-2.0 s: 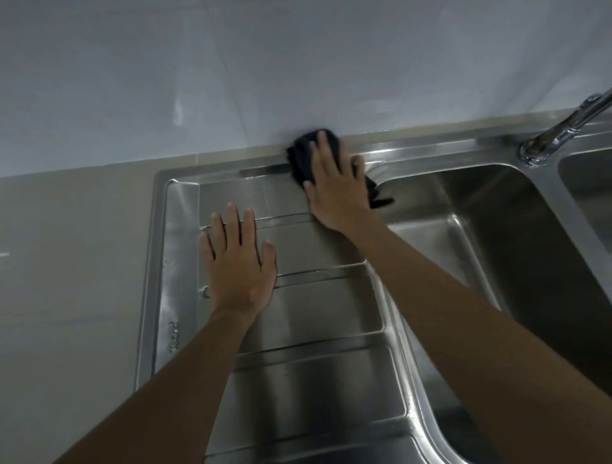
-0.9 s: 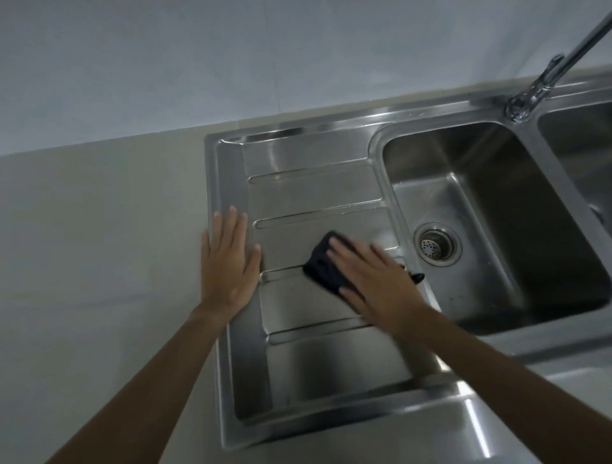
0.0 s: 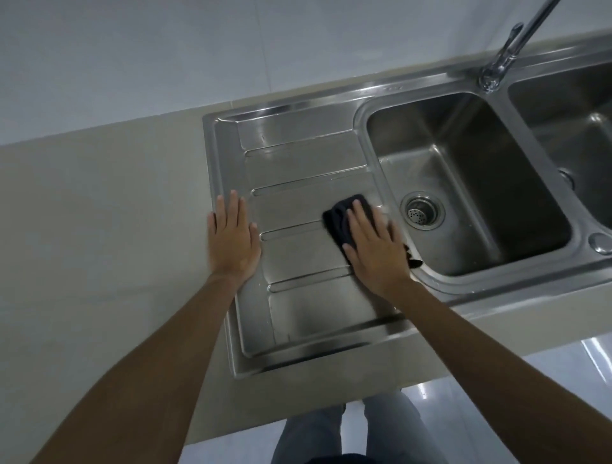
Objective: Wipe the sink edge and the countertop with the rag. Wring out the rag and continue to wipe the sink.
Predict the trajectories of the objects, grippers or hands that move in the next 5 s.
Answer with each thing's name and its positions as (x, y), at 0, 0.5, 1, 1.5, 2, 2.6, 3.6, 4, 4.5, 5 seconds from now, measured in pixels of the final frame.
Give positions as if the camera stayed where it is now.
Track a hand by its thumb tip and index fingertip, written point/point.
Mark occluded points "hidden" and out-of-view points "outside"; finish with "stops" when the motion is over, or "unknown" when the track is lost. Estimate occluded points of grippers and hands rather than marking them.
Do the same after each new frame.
dark navy rag with yellow lining: (352, 226) (377, 269) (412, 274) (455, 242) (550, 209) outside outside outside outside outside
left hand: (250, 225)/(239, 198) (294, 248)/(273, 226) (353, 257)/(318, 236) (440, 180)/(443, 203) (559, 187)/(555, 204) outside outside outside outside outside
right hand: (346, 245)/(351, 216) (386, 291)/(373, 257) (420, 273)/(427, 258) (464, 239)/(463, 226) (572, 207)/(589, 188) outside outside outside outside outside

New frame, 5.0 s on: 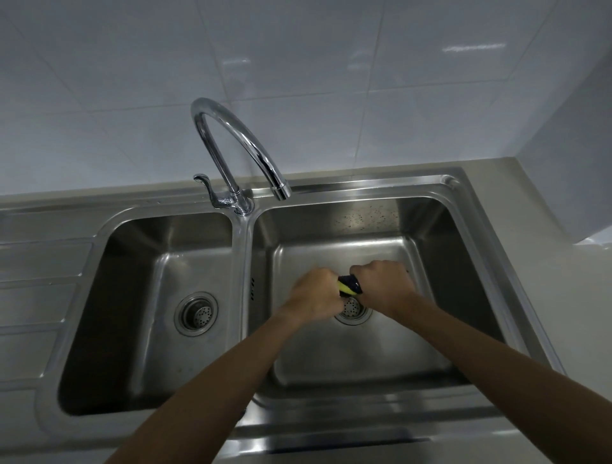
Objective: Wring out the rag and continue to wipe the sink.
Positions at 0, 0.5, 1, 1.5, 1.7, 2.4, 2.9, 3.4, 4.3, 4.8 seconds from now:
dark navy rag with yellow lining: (350, 285) (350, 279) (351, 280) (353, 291) (344, 297) (238, 317) (233, 244) (228, 328) (224, 413) (343, 411)
left hand: (333, 298)/(334, 301) (346, 297)/(345, 294) (338, 275)/(338, 268) (320, 285)/(333, 268) (322, 279)/(325, 268) (208, 360)/(209, 368) (204, 372)/(205, 386) (180, 371)/(173, 387) (165, 367)/(172, 380) (226, 360)/(224, 368)
right hand: (358, 290)/(360, 282) (368, 297)/(368, 282) (354, 304)/(362, 279) (362, 277)/(354, 282) (346, 297)/(344, 291) (263, 343)/(232, 323) (267, 259)/(234, 242) (256, 347)/(226, 333) (253, 435)/(214, 422) (376, 434)/(342, 417)

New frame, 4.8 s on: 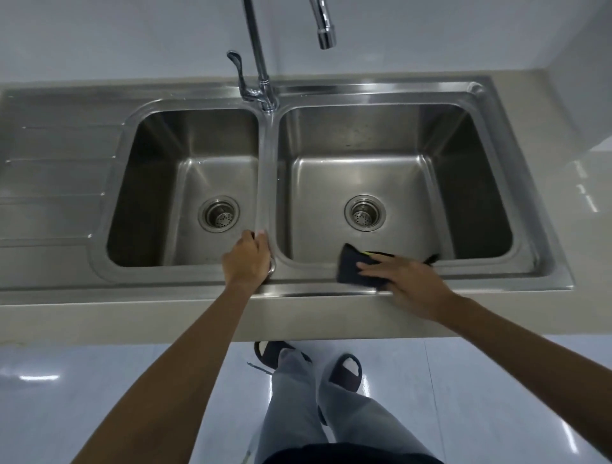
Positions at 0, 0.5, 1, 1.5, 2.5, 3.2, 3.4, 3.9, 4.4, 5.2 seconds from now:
dark navy rag with yellow lining: (363, 267) (404, 268) (365, 267) (417, 264) (525, 229) (496, 155) (487, 127) (478, 115) (411, 91) (458, 93)
left hand: (258, 230)/(253, 242) (260, 230)/(253, 242) (261, 230)/(254, 245) (263, 229)/(255, 247) (266, 202)/(250, 214) (280, 157)/(257, 169) stops
right hand: (392, 282)/(362, 273) (436, 284)/(400, 268) (391, 284)/(359, 272) (441, 283)/(413, 262) (508, 257)/(521, 240) (482, 189)/(495, 156) (476, 156)/(484, 126) (474, 146)/(480, 116) (416, 122)/(409, 96) (457, 117)/(459, 92)

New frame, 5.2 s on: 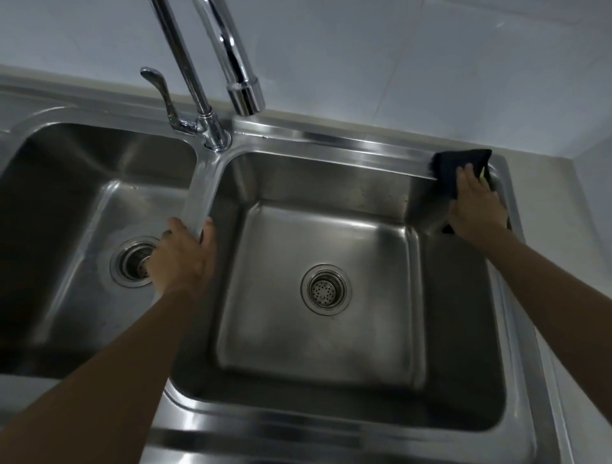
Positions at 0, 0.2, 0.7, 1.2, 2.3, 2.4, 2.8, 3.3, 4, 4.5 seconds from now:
dark navy rag with yellow lining: (461, 172) (428, 167) (246, 138) (371, 159) (186, 174) (168, 215) (155, 249) (107, 353) outside (61, 456)
left hand: (208, 219)/(181, 233) (208, 218)/(181, 234) (205, 219)/(181, 234) (206, 220)/(182, 234) (139, 269)/(154, 287) (125, 296)/(131, 316) (75, 336)/(67, 357) (62, 354)/(59, 370) (52, 369)/(57, 383) (54, 362)/(62, 373)
right hand: (455, 202)/(463, 170) (424, 195)/(430, 168) (256, 172)/(239, 137) (366, 199)/(369, 157) (201, 201)/(186, 176) (178, 241)/(170, 218) (171, 283)/(156, 243) (113, 391)/(118, 334) outside/(286, 449) outside/(85, 437)

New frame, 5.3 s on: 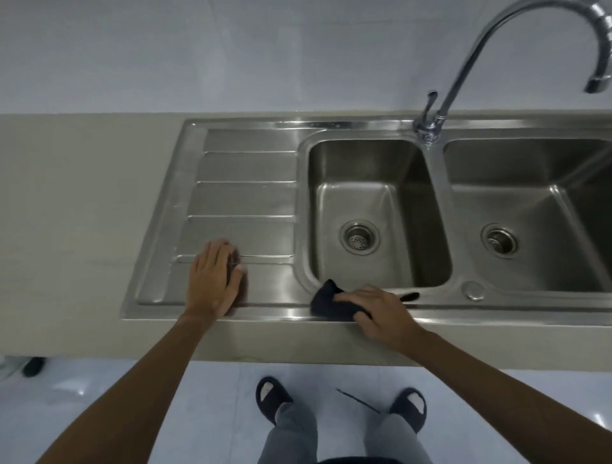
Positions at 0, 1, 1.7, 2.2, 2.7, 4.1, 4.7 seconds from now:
dark navy rag with yellow lining: (337, 302) (213, 300) (174, 204) (201, 260) (196, 258) (285, 230) (233, 226)
left hand: (240, 265)/(231, 250) (136, 231)/(139, 214) stops
right hand: (356, 314)/(337, 301) (211, 320)/(203, 293) (176, 225)/(174, 204) (204, 282)/(199, 262) (192, 282)/(202, 264) (270, 243)/(293, 226) (226, 246)/(240, 224)

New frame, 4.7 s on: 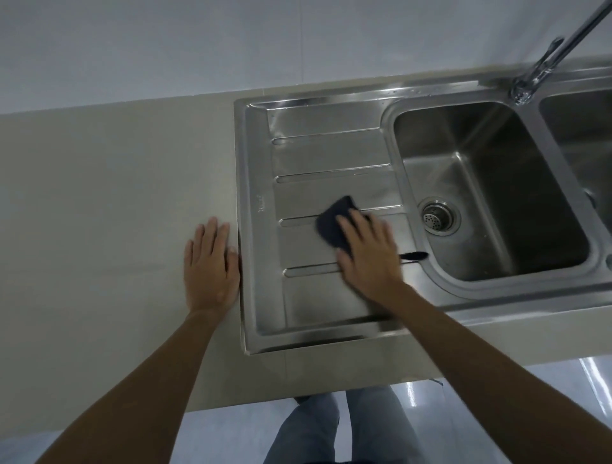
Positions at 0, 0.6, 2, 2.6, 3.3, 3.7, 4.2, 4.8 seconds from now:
dark navy rag with yellow lining: (340, 225) (413, 229) (405, 182) (280, 147) (361, 161) (261, 131) (364, 105) (272, 105)
left hand: (229, 249)/(223, 226) (228, 211)/(227, 208) (241, 188)/(232, 162) stops
right hand: (341, 250)/(344, 222) (398, 247)/(415, 226) (388, 194)/(409, 177) (268, 167)/(280, 143) (346, 177)/(365, 155) (253, 151)/(261, 125) (356, 122)/(370, 100) (270, 127)/(272, 101)

